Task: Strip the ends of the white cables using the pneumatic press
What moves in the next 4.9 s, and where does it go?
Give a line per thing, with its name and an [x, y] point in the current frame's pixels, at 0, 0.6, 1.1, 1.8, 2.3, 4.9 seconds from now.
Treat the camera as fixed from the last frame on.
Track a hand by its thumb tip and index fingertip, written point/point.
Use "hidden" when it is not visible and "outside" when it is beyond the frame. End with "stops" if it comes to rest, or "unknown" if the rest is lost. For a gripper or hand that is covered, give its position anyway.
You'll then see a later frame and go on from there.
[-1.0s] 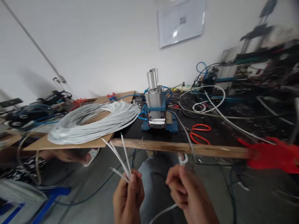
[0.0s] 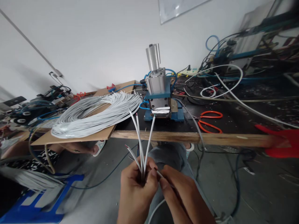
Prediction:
bunch of white cables: [143, 168] [147, 169] [153, 169] [155, 164] [156, 166] hidden
single white cable: [164, 179] [167, 174] [172, 172] [177, 178] [173, 170] [165, 138]
left hand: [158, 168]/[156, 170] [162, 163]/[160, 169] [170, 162]/[165, 169] [174, 168]/[167, 174] [168, 159]/[166, 162] unknown
right hand: [161, 177]/[155, 191] [165, 171]/[162, 186] [171, 172]/[166, 188] [174, 176]/[179, 195] [173, 166]/[162, 171] [165, 118]/[160, 115]

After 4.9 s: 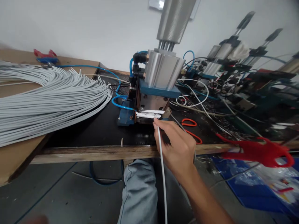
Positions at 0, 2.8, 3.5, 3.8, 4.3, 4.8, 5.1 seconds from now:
single white cable: [162, 159] [185, 206] hidden outside hidden hidden hidden
right hand: [158, 125]/[152, 120] [175, 177]/[165, 168] unknown

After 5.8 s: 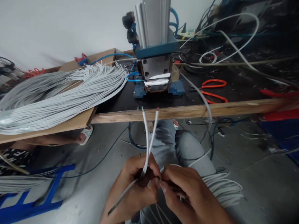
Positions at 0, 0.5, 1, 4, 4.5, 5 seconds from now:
bunch of white cables: [145, 169] [153, 171] [158, 170] hidden hidden [129, 190]
single white cable: [164, 182] [171, 171] [173, 167] [168, 109] [170, 120] [169, 191]
left hand: [159, 178]/[158, 183] [165, 162]/[166, 172] [173, 158]/[169, 167] unknown
right hand: [162, 180]/[170, 196] [169, 170]/[156, 172] [170, 163]/[158, 168] [166, 92]/[157, 87] [166, 89]/[158, 85] [186, 220]/[159, 208]

